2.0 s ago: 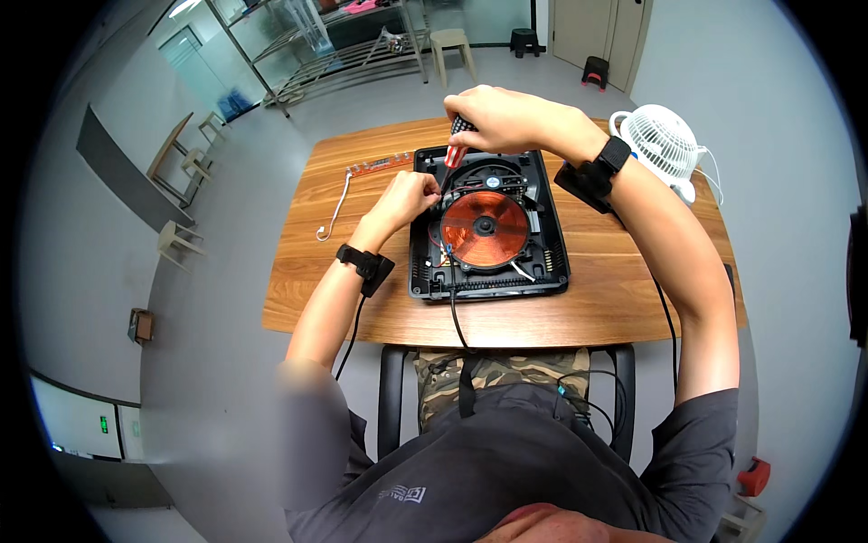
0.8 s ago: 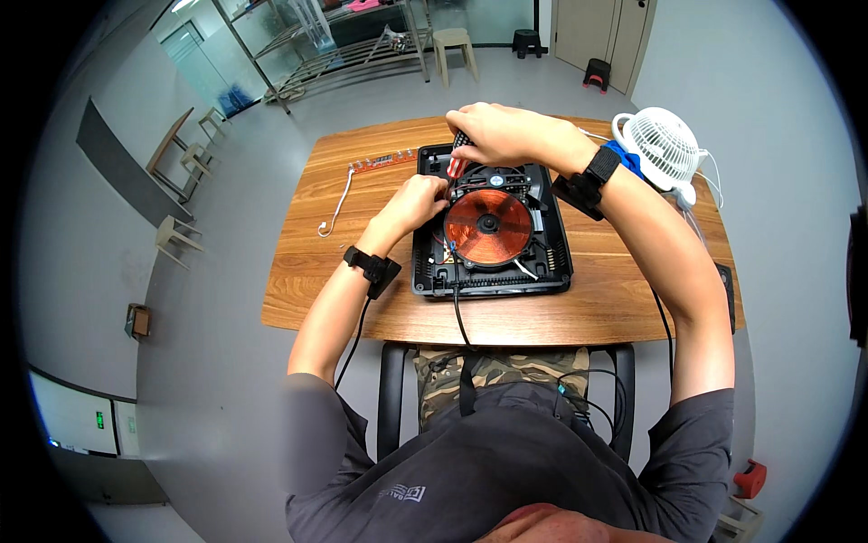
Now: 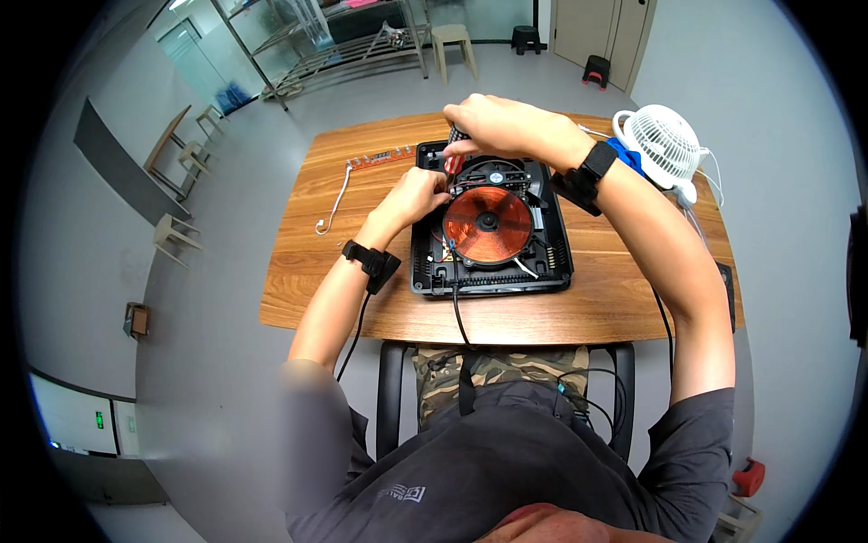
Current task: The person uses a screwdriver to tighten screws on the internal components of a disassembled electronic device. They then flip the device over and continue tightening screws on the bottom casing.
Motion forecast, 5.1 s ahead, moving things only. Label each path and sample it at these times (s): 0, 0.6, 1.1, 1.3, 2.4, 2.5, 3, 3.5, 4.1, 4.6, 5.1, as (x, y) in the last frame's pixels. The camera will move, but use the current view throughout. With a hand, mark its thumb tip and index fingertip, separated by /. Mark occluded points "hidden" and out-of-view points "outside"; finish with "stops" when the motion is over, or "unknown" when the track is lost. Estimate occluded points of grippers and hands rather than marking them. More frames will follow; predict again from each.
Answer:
red and black screwdriver: (454, 159) (468, 128) (468, 138) (468, 140) (468, 145) stops
left hand: (447, 198)/(442, 193) (467, 168)/(461, 164) (454, 193)/(453, 177) (454, 193)/(455, 176) (454, 192)/(457, 178) (452, 193)/(455, 179) stops
right hand: (446, 154)/(464, 126) (452, 116)/(478, 97) (454, 125)/(477, 107) (454, 128)/(475, 109) (464, 131)/(482, 116) (457, 132)/(484, 128) (452, 126)/(471, 107) (449, 121)/(454, 127) (444, 127)/(475, 127) (462, 138)/(471, 132) (461, 143)/(455, 120)

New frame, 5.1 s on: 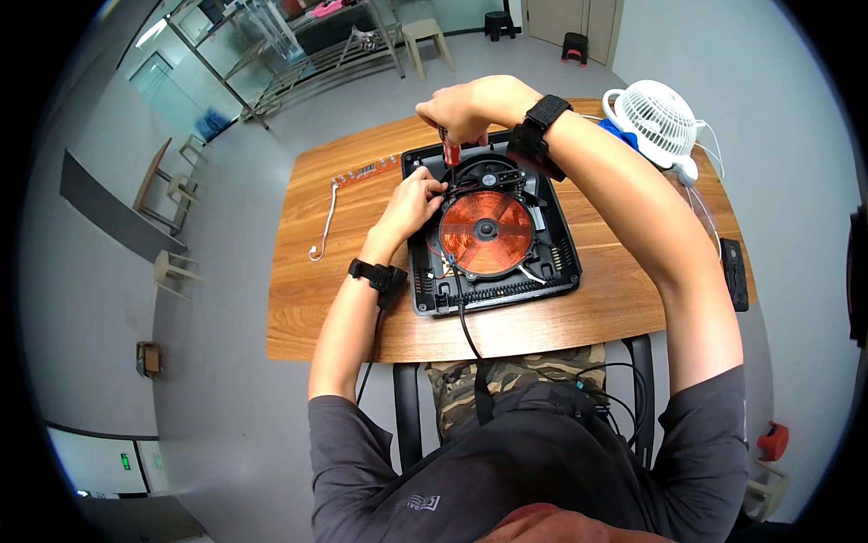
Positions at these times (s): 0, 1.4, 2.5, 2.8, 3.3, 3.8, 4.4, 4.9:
right hand: (447, 150)/(438, 124) (431, 137)/(446, 121) (449, 135)/(440, 124) (432, 131)/(462, 126) (427, 141)/(444, 130) (445, 140)/(444, 121) (435, 139)/(449, 125) (456, 153)/(443, 126)

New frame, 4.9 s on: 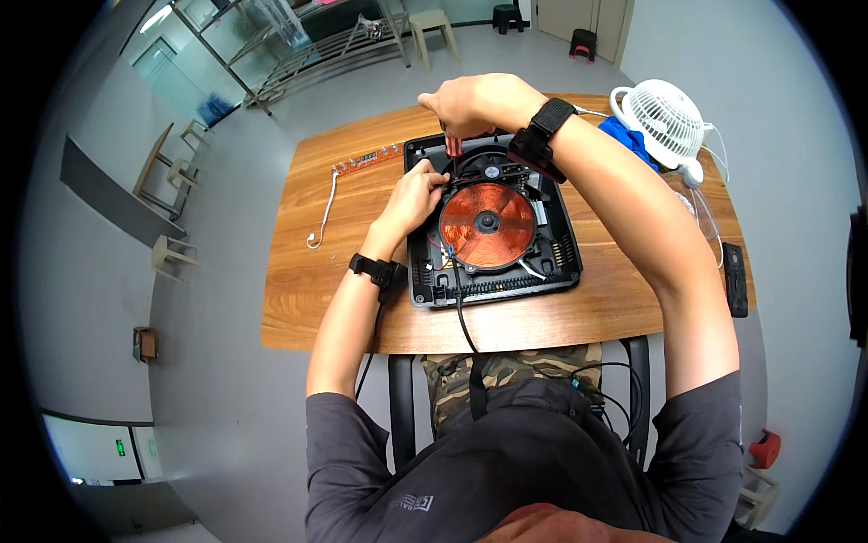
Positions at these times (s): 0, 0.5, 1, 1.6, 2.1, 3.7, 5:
red and black screwdriver: (453, 144) (450, 145) (450, 144) (437, 101) (584, 129) (588, 200) (590, 204)
orange control circuit board with white cable: (369, 159) (369, 159) (369, 159) (369, 159) (369, 159) (373, 160) (480, 151)
left hand: (440, 189)/(446, 177) (439, 188)/(447, 177) (440, 189)/(447, 177) (440, 187)/(445, 178) (441, 185)/(447, 177) (367, 170)/(365, 152) (470, 162)/(470, 146)
right hand: (459, 143)/(447, 116) (438, 139)/(456, 123) (427, 132)/(450, 116) (421, 86)/(458, 73) (588, 120)/(611, 123) (592, 199)/(618, 193) (548, 147)/(542, 132)

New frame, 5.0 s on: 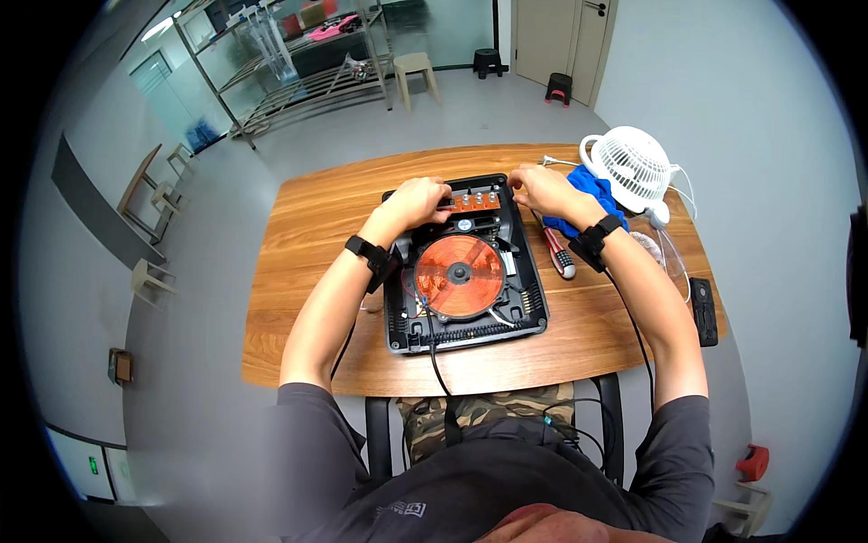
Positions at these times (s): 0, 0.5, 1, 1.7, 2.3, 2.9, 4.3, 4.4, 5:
left hand: (445, 213)/(445, 198) (446, 214)/(445, 198) (450, 206)/(449, 192) (414, 198)/(420, 181) (398, 215)/(398, 197) (391, 219)/(400, 206) (333, 291)/(334, 286) (333, 290)/(333, 287) (349, 254)/(346, 249)
right hand: (518, 199)/(513, 185) (501, 212)/(498, 192) (500, 199)/(496, 185) (499, 198)/(490, 184) (501, 197)/(491, 184) (503, 192)/(492, 182) (503, 191)/(490, 171) (502, 190)/(491, 170) (550, 265)/(570, 243)

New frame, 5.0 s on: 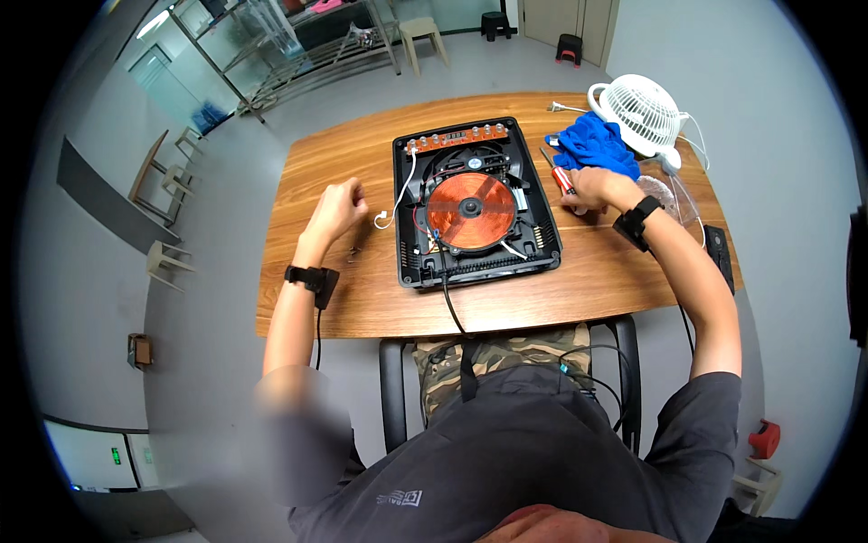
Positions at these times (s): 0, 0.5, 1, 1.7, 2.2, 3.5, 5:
red and black screwdriver: (563, 181) (568, 149) (513, 174) (502, 180) (502, 180) (500, 175) (528, 97)
small metal screw: hidden hidden (443, 186) (443, 187) (442, 188) (446, 184) (505, 132)
left hand: (360, 199)/(357, 195) (419, 176)/(414, 172) (436, 185)/(435, 178) (436, 190)/(436, 183) (435, 190)/(436, 183) (443, 187)/(440, 182) (456, 155)/(462, 142)
right hand: (562, 205)/(582, 186) (573, 162)/(583, 155) (524, 184)/(530, 166) (513, 188)/(520, 172) (513, 189)/(520, 171) (508, 182)/(516, 165) (538, 98)/(538, 80)

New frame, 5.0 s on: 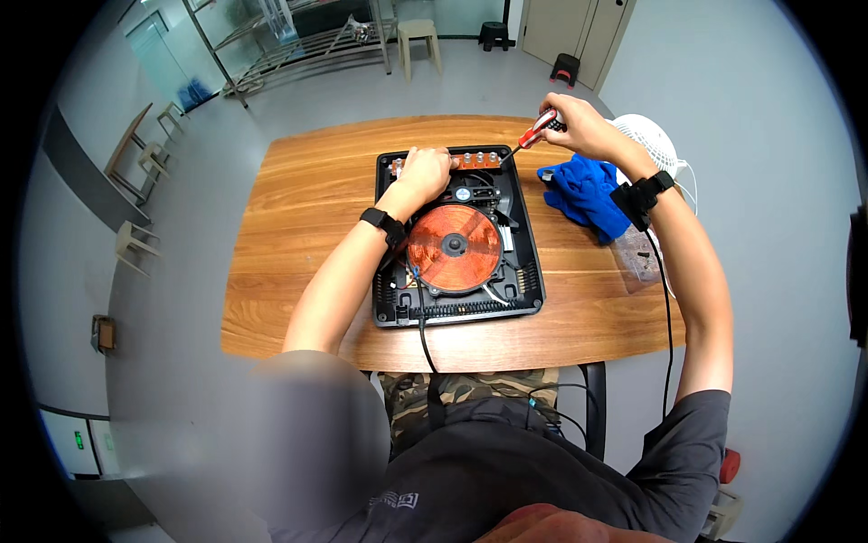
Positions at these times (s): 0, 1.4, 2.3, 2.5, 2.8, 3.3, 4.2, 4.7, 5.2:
red and black screwdriver: (534, 133) (515, 128) (511, 126) (500, 127) (508, 124) stops
left hand: (444, 178)/(451, 163) (454, 166)/(453, 165) (456, 165)/(456, 166) (452, 168)/(454, 166) stops
right hand: (542, 132)/(545, 112) (511, 110)/(528, 91) (510, 110)/(517, 92) (493, 111)/(503, 102) (494, 106)/(520, 100) (504, 110)/(519, 102) (497, 109)/(524, 111) (500, 107)/(523, 114) (508, 115)/(514, 101)

